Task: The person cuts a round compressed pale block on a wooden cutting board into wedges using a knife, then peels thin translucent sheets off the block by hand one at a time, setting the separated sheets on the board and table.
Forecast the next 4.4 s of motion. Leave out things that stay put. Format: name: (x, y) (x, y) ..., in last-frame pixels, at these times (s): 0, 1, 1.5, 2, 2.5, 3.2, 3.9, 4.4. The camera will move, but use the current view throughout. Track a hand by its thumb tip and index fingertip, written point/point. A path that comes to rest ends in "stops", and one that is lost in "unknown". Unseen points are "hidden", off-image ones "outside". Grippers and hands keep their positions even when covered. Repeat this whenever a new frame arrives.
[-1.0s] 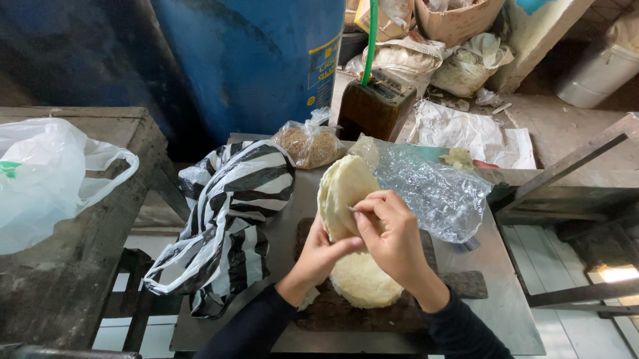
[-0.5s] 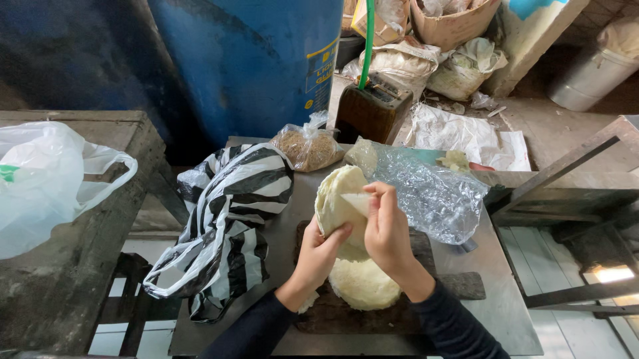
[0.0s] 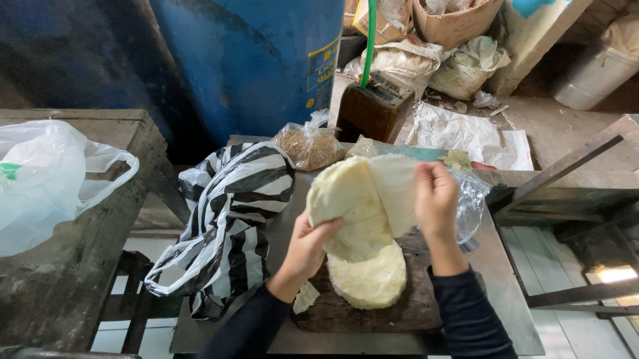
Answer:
round stack of pale wrapper sheets: (346, 207) (288, 178) (302, 183) (337, 198) stops
thin translucent wrapper sheet: (393, 191) (364, 258) (366, 261) (367, 273) stops
left hand: (337, 222)/(341, 200) (272, 188)/(276, 169) (290, 192)/(289, 173) (334, 215)/(330, 191) (345, 230)/(335, 199) (355, 235)/(341, 199) (351, 233)/(337, 199) (350, 230)/(339, 201)
right hand: (423, 162)/(417, 171) (353, 278)/(357, 272) (355, 302)/(361, 285) (352, 238)/(356, 219) (353, 237)/(358, 220) (363, 231)/(361, 225) (362, 232)/(360, 229) (361, 223)/(360, 222)

